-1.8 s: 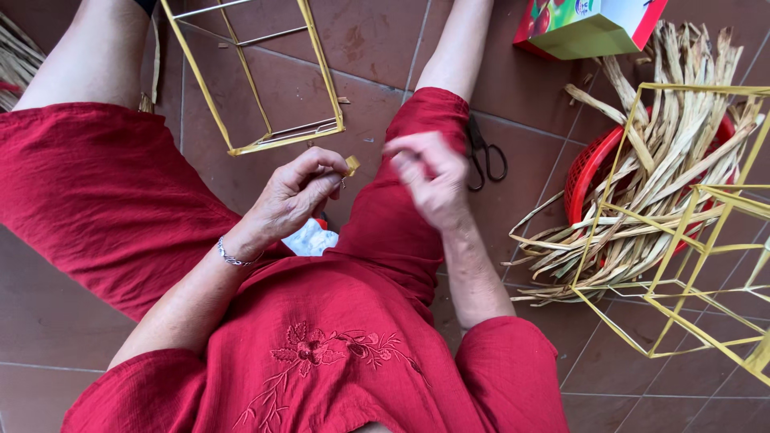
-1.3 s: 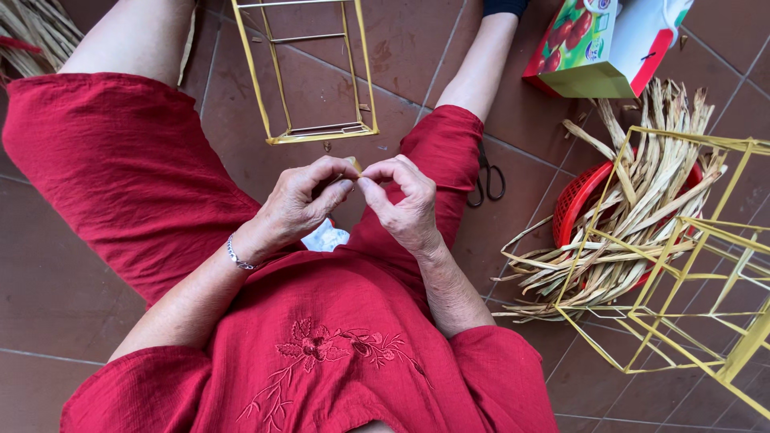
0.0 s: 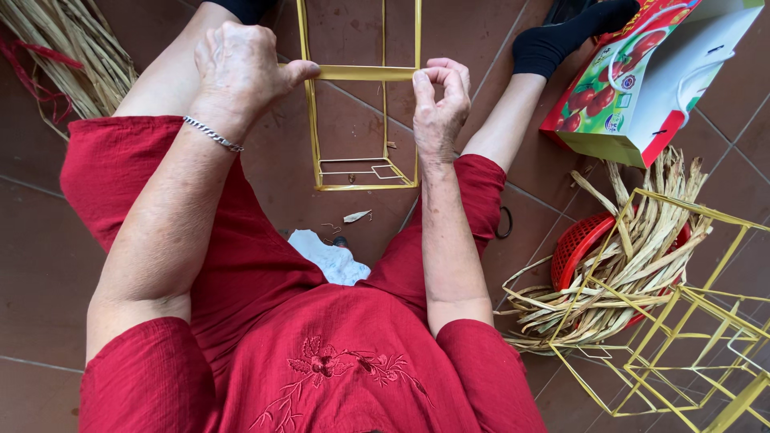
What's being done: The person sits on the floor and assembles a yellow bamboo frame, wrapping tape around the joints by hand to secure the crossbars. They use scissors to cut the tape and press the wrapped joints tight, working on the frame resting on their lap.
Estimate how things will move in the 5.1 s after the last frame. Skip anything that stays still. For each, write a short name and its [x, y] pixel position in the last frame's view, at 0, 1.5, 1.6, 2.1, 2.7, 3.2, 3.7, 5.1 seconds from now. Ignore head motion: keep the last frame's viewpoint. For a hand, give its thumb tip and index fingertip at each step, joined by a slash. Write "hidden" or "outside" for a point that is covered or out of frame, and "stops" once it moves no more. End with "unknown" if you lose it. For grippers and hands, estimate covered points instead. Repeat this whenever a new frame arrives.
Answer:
yellow tape-wrapped box frame: [361, 84] [362, 83] [361, 83] [363, 81] [365, 71] [382, 66] [374, 85] [377, 89]
roll of yellow tape: hidden hidden [235, 84] [243, 90] [280, 84] [310, 78] [391, 106] [286, 68]
left hand: [316, 73]/[265, 59] [318, 76]/[310, 69] [317, 77]/[307, 69] [323, 74]/[314, 65] [300, 59]/[300, 54] [320, 96]/[296, 86] [410, 110]/[412, 99] [309, 79]/[272, 57]
right hand: [420, 75]/[425, 79] [409, 69]/[408, 61] [403, 71]/[407, 65] [413, 65]/[413, 57] [340, 73]/[338, 48] [343, 50]/[359, 54] [441, 93]/[445, 94] [439, 96]/[442, 105]

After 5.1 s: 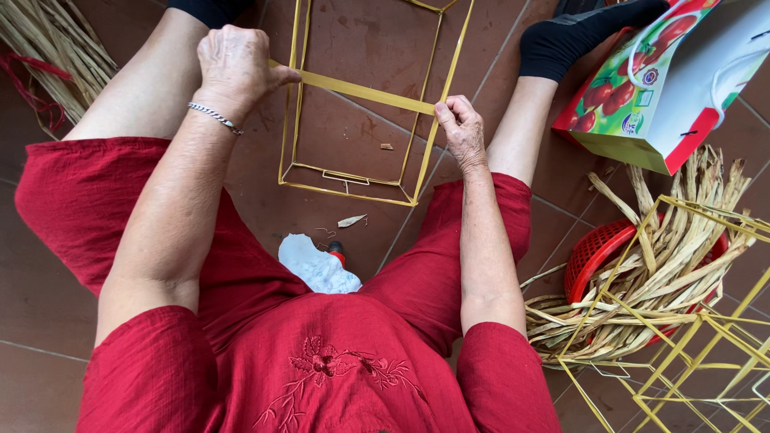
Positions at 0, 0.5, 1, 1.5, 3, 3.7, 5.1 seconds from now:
yellow tape-wrapped box frame: [367, 90] [367, 95] [368, 95] [400, 91] [362, 95] [356, 97] [346, 115]
roll of yellow tape: [272, 71] [233, 77] [235, 66] [280, 125] hidden hidden [209, 95]
left hand: [296, 81]/[257, 60] [295, 79]/[297, 76] [301, 79]/[295, 83] [349, 123]/[338, 89] [362, 118]/[368, 117] [306, 92]/[267, 73] [302, 101]/[288, 105]
right hand: [433, 97]/[437, 106] [430, 111]/[438, 97] [437, 106]/[434, 111] [371, 108]/[363, 82] [412, 103]/[406, 101] [406, 103]/[403, 101] [567, 181]/[567, 180]

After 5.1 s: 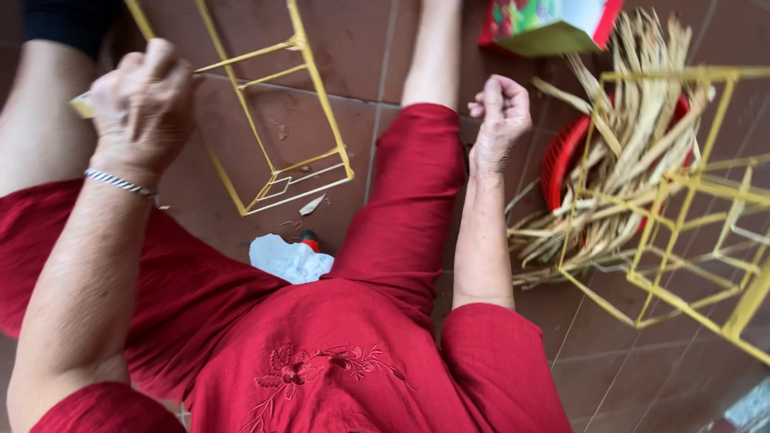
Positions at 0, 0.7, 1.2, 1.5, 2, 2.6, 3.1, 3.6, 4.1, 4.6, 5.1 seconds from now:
yellow tape-wrapped box frame: [247, 84] [280, 103] [284, 72] [264, 56] [239, 42] [252, 44] [258, 56] [280, 74] [248, 59] stops
roll of yellow tape: [87, 105] [199, 107] [210, 110] [210, 108] [214, 95] [221, 118] [216, 126] [208, 135] [294, 245] [265, 182] [302, 213]
dark metal scissors: hidden [456, 153] [461, 127] [272, 151] [229, 120] [241, 125] [425, 140] [464, 169] [458, 175] [451, 182] [451, 182]
left hand: [194, 82]/[180, 91] [177, 89]/[163, 56] [214, 73]/[207, 72] [213, 72]/[204, 73] [208, 68]/[204, 68] [218, 94]/[214, 91] [234, 85]/[230, 82] [231, 100]/[227, 97] [306, 233]/[301, 229] [267, 159]/[267, 157] [304, 194]/[305, 183]
right hand: [494, 75]/[494, 74] [450, 156]/[468, 139] [470, 128]/[459, 103] [325, 131]/[276, 136] [249, 79]/[260, 122] [252, 94]/[259, 116] [460, 121]/[420, 114] [441, 162]/[473, 155] [458, 134]/[460, 127] [344, 125]/[349, 93] [316, 186]/[318, 181]

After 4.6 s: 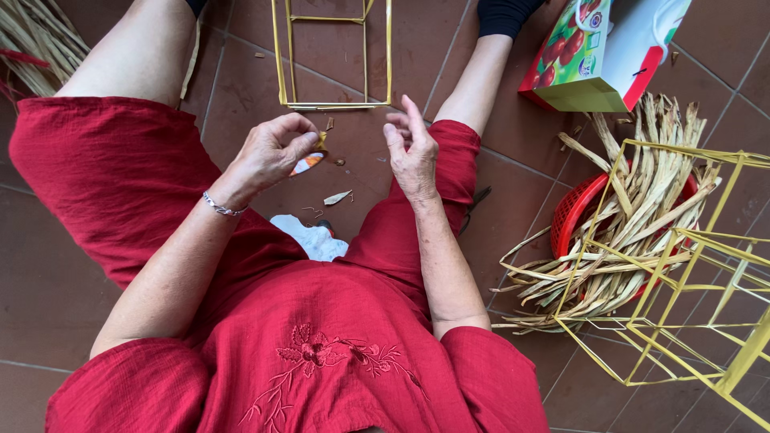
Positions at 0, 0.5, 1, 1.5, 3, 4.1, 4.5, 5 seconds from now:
yellow tape-wrapped box frame: [331, 36] [331, 36] [331, 36] [333, 44] [331, 28] [340, 50] [338, 63] [339, 60]
roll of yellow tape: [306, 158] [334, 192] [341, 146] [344, 118] [224, 99] [273, 126] [313, 133] [311, 140]
left hand: [315, 136]/[314, 136] [341, 175]/[344, 166] [337, 170]/[336, 156] [349, 130]/[337, 124] [289, 105]/[288, 101] [347, 129]/[332, 127] [320, 137]/[317, 108] [322, 130]/[311, 113]
right hand: [389, 128]/[401, 101] [353, 171]/[356, 168] [384, 121]/[393, 128] [390, 102]/[397, 102] [381, 101]/[379, 94] [429, 101]/[425, 93] [459, 196]/[464, 199] [464, 197]/[473, 202]

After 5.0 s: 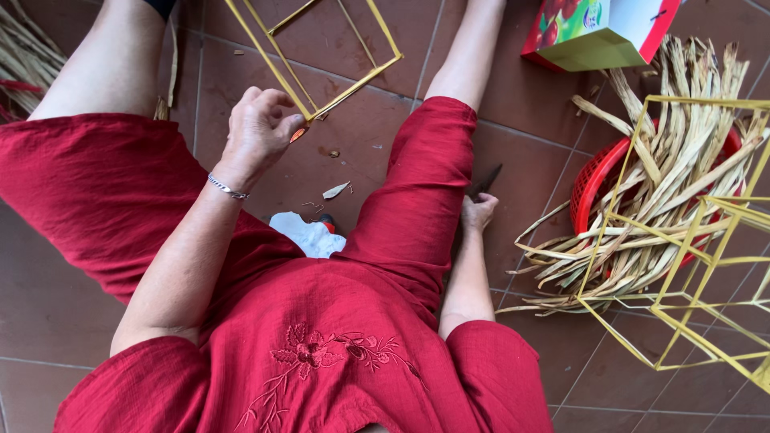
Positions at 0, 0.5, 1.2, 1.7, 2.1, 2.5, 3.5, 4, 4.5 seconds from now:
yellow tape-wrapped box frame: [313, 42] [321, 33] [323, 24] [320, 23] [320, 22] [302, 3] [314, 19] [299, 17] [273, 6]
roll of yellow tape: [295, 131] [282, 128] [302, 137] [298, 154] [301, 137] hidden hidden [215, 131] [237, 162]
dark metal scissors: [484, 186] [423, 168] [331, 162] [328, 168] [431, 167] [490, 182] hidden hidden hidden
left hand: [304, 120]/[290, 103] [298, 123]/[291, 117] [303, 119]/[297, 119] [301, 133]/[294, 134] [311, 140]/[304, 135] [304, 104]/[296, 101] [356, 51]/[346, 33] [202, 90]/[212, 78] [239, 172]/[245, 147]
right hand: [471, 174]/[482, 179] [440, 176]/[406, 149] [322, 163]/[327, 148] [324, 172]/[329, 150] [453, 159]/[428, 140] [482, 171]/[501, 170] [381, 89]/[409, 29] [397, 96]/[440, 55] [263, 153]/[260, 141]

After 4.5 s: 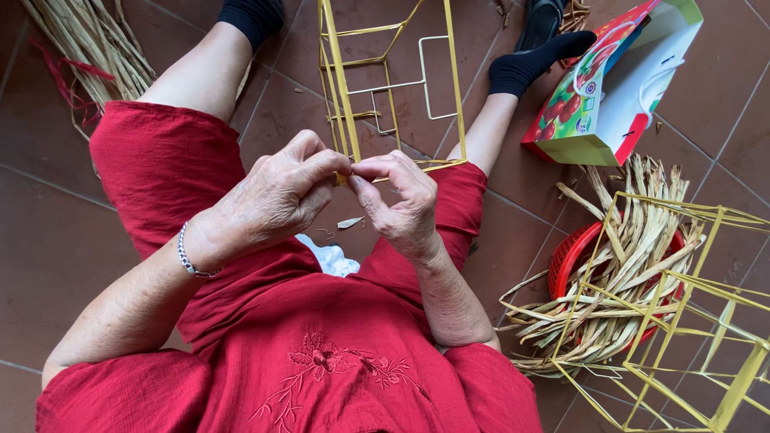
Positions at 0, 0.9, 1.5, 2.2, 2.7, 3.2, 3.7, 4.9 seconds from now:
roll of yellow tape: [336, 179] [286, 133] [316, 98] [292, 101] [275, 103] [276, 117] hidden hidden
left hand: [332, 188]/[348, 170] [308, 134]/[297, 131] [335, 94]/[313, 97] [345, 102]/[346, 86] [355, 97]/[353, 92] [362, 98]/[347, 92] [369, 104]/[351, 98] [343, 99]/[336, 83]
right hand: [353, 178]/[357, 167] [406, 108]/[409, 106] [430, 79]/[432, 78] [426, 78]/[431, 71] [413, 84]/[415, 83] [411, 94]/[425, 81] [403, 98]/[410, 89] [446, 267]/[467, 262]

